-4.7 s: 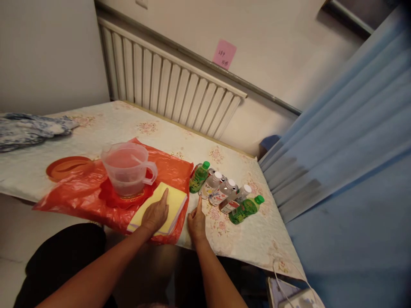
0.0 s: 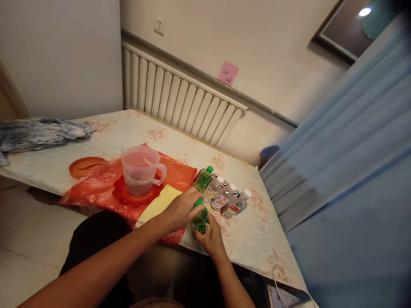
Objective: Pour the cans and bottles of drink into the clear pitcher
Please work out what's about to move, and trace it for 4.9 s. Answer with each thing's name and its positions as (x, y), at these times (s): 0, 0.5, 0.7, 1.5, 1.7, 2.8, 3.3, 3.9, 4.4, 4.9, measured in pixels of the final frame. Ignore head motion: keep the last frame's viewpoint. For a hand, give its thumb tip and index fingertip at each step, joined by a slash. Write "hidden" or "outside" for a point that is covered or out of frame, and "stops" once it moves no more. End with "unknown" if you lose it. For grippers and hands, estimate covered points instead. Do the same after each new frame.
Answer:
green tea bottle: (200, 218) (184, 178) (179, 165) (171, 150) (169, 148) (158, 143) (166, 161) (178, 201) (182, 204) (181, 204)
green bottle cap: (198, 203) (151, 207) (140, 214) (136, 213) (135, 213) (137, 214) (140, 199) (156, 190) (162, 196) (170, 190)
left hand: (202, 204)/(205, 200) (158, 209)/(160, 204) (148, 215)/(151, 210) (144, 215)/(150, 211) (144, 215)/(149, 211) (145, 216)/(150, 212) (150, 202)/(153, 196) (159, 194)/(160, 187) (164, 198)/(168, 193) (172, 194)/(176, 186)
right hand: (197, 228)/(200, 213) (188, 190)/(187, 178) (187, 174)/(184, 160) (178, 153)/(172, 144) (176, 150)/(169, 143) (158, 144)/(155, 142) (174, 171)/(171, 162) (182, 210)/(178, 195) (186, 212)/(181, 199) (183, 213)/(181, 196)

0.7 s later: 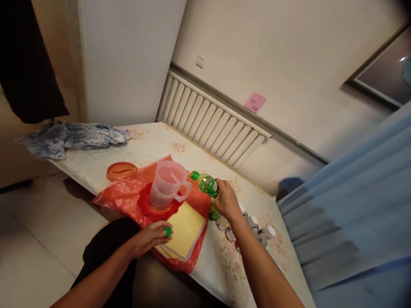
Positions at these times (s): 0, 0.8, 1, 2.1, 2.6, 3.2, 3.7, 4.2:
green tea bottle: (208, 186) (202, 169) (201, 167) (194, 162) (197, 179) (204, 224) (207, 229) (206, 228)
green bottle cap: (168, 232) (165, 229) (164, 229) (166, 231) (175, 218) (194, 213) (199, 220) (205, 215)
left hand: (170, 232)/(171, 226) (167, 231)/(170, 227) (167, 231)/(170, 227) (167, 233)/(170, 229) (178, 220)/(178, 213) (188, 214)/(189, 206) (192, 219)/(196, 214) (202, 216)/(205, 208)
right hand: (214, 196)/(213, 181) (207, 173)/(202, 163) (206, 170)/(201, 162) (193, 162)/(190, 159) (201, 191)/(199, 180) (205, 235)/(202, 217) (209, 239)/(205, 222) (205, 238)/(205, 219)

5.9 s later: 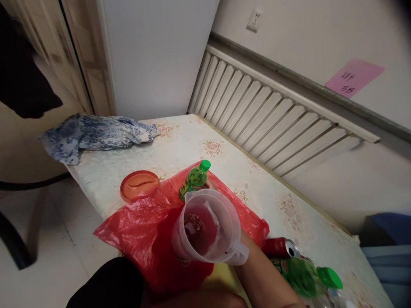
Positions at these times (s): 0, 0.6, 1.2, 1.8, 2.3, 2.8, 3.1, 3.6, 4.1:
clear bottle with red label and green neck band: outside outside outside outside outside outside outside outside (290, 262)
white bottle cap: outside outside outside outside outside outside outside (257, 296) (252, 307)

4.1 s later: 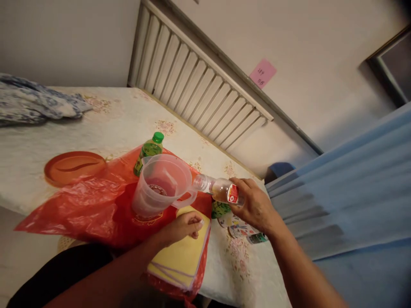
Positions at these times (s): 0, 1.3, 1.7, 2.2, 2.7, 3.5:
clear bottle with red label and green neck band: (220, 190) (207, 164) (204, 173) (226, 208) (219, 238) (217, 239)
left hand: (203, 223)/(201, 225) (203, 230)/(204, 223) (203, 232)/(204, 223) (203, 221)/(203, 221) (203, 222)/(204, 215) (204, 223)/(207, 210)
right hand: (235, 201)/(227, 182) (223, 165)/(203, 154) (222, 177)/(207, 160) (227, 223)/(225, 202) (227, 252)/(222, 230) (220, 254)/(218, 231)

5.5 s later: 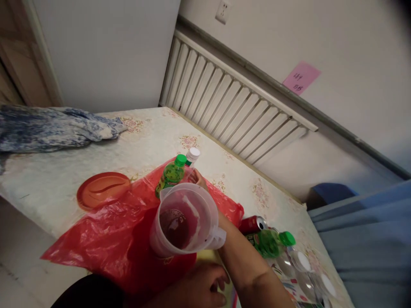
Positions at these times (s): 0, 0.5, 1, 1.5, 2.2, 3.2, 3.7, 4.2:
clear bottle with white and pink label: (305, 287) (305, 287) (297, 285) (301, 293) outside (244, 305) (263, 307) (260, 237)
white bottle cap: (328, 285) (328, 285) (331, 285) (337, 296) (255, 295) (234, 277) (229, 286) (221, 282)
left hand: (221, 304)/(227, 291) (224, 294)/(231, 282) (230, 295)/(233, 281) (229, 294)/(234, 282) (243, 297)/(245, 262) (232, 281)/(235, 263) (230, 282)/(235, 268) (224, 278)/(226, 272)
right hand: (180, 180)/(187, 167) (233, 251)/(237, 235) (288, 281)/(298, 285) (287, 287)/(297, 299) outside/(249, 285) outside/(239, 278) outside/(258, 285) (262, 253)/(258, 218)

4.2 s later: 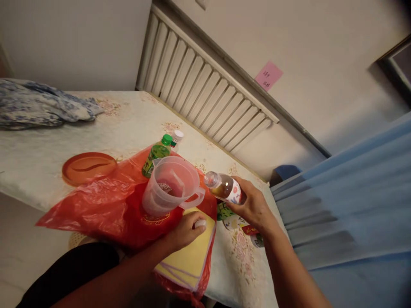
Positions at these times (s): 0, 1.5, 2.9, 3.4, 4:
clear bottle with white and pink label: (227, 189) (198, 173) (228, 231) (220, 235) (217, 235)
white bottle cap: (200, 224) (198, 226) (206, 217) (209, 222) (207, 221)
left hand: (203, 227)/(205, 224) (202, 231)/(205, 226) (205, 223)/(207, 215) (206, 226)/(211, 218) (207, 225)/(211, 211)
right hand: (229, 201)/(227, 180) (215, 171)/(199, 159) (229, 245)/(230, 224) (219, 245)/(220, 228) (215, 247)/(217, 229)

